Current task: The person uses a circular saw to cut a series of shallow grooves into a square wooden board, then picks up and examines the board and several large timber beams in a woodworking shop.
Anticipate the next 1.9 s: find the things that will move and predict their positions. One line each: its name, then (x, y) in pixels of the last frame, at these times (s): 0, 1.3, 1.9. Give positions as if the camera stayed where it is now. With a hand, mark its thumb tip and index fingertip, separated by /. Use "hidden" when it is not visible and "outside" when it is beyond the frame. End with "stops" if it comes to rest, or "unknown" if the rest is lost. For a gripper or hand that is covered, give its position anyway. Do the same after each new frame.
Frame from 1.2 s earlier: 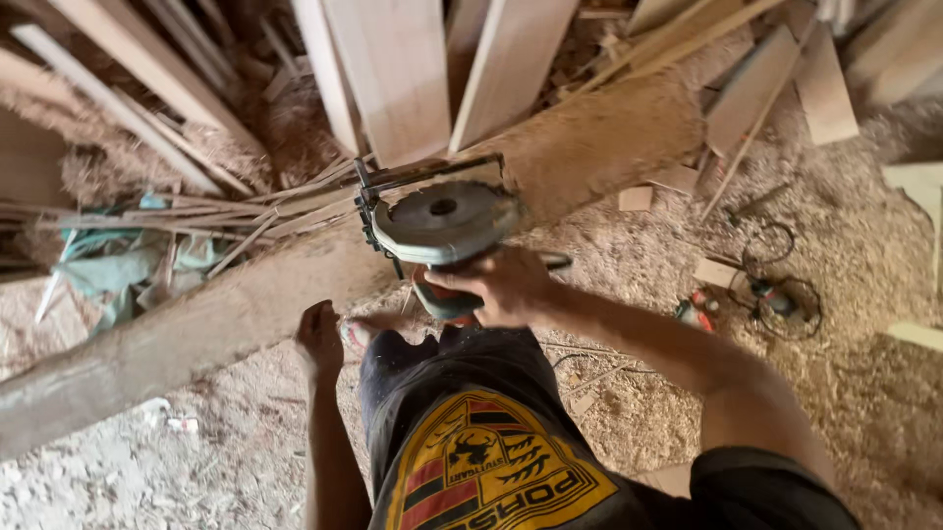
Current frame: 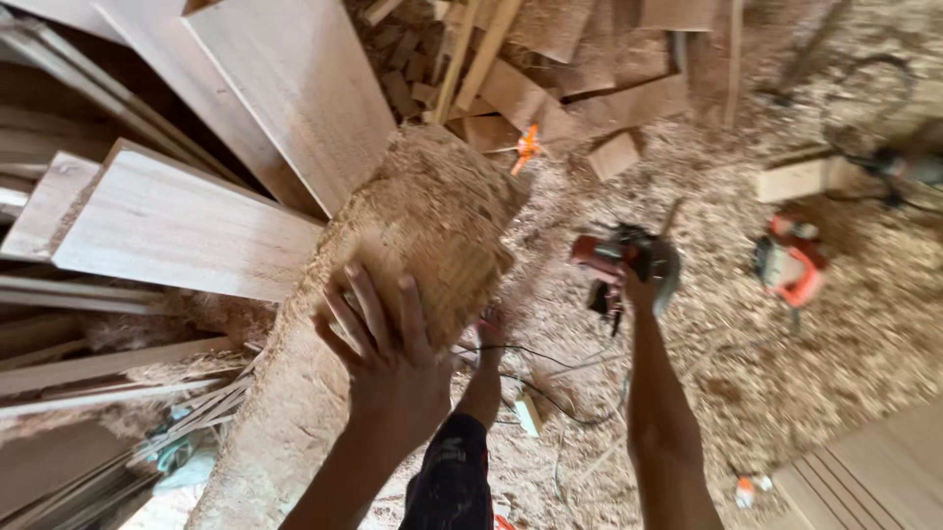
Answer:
handheld circular saw: (626, 268) (561, 430) hidden
left hand: (459, 354)/(397, 278) (352, 520)/(334, 484) outside
right hand: (617, 252)/(643, 246) (484, 451)/(494, 426) outside/(236, 513)

